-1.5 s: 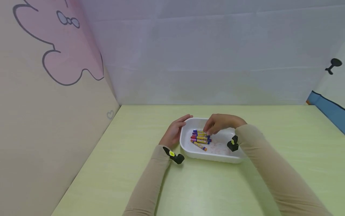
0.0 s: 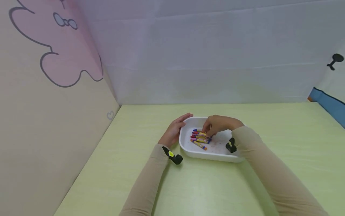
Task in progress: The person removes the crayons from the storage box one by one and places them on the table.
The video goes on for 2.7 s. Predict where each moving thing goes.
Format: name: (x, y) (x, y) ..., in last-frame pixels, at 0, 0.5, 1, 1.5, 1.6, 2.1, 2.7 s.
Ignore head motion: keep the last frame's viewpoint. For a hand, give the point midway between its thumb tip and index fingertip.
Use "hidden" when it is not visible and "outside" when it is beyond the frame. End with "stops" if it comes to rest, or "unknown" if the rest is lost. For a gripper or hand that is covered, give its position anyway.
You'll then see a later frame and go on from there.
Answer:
red crayon with yellow wrapper: (202, 134) (215, 122) (238, 111) (255, 117) (258, 118) (261, 126) (262, 127)
right hand: (205, 135) (216, 123) (238, 113) (256, 118) (258, 120) (261, 128) (262, 124)

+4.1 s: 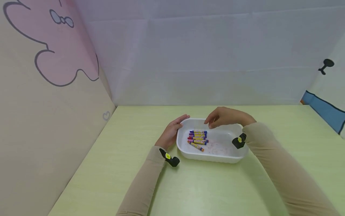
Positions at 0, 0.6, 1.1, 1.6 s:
right hand: (207, 126) (198, 140) stops

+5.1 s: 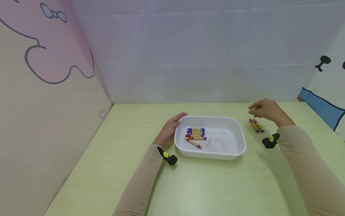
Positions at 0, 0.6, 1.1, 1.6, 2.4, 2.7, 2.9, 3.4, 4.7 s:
red-orange crayon with yellow wrapper: (196, 139) (196, 139) (196, 139) (196, 139) (196, 139) (196, 139) (196, 137) (211, 124) (262, 119)
right hand: (247, 111) (212, 116) (199, 133) (199, 139) (199, 141) (199, 140) (199, 137) (212, 125) (262, 119)

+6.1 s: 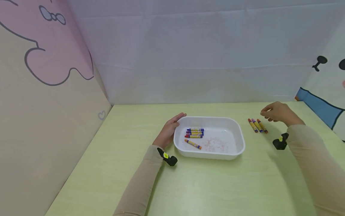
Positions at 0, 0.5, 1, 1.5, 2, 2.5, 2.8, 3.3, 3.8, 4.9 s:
light orange crayon with yellow wrapper: (193, 144) (193, 144) (193, 144) (193, 144) (193, 144) (194, 143) (194, 140) (208, 123) (229, 113) hidden
right hand: (261, 113) (235, 108) (205, 125) (196, 141) (193, 144) (194, 144) (197, 141) (209, 125) (229, 113) unknown

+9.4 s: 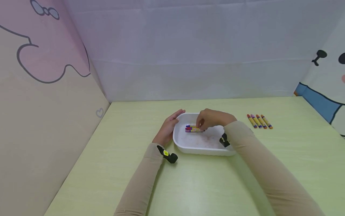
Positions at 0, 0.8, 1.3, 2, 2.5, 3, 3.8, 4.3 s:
dark red crayon with yellow wrapper: (195, 130) (228, 105) (250, 108) (268, 117) (269, 119) (270, 121) stops
right hand: (199, 130) (231, 108) (251, 110) (270, 119) unknown

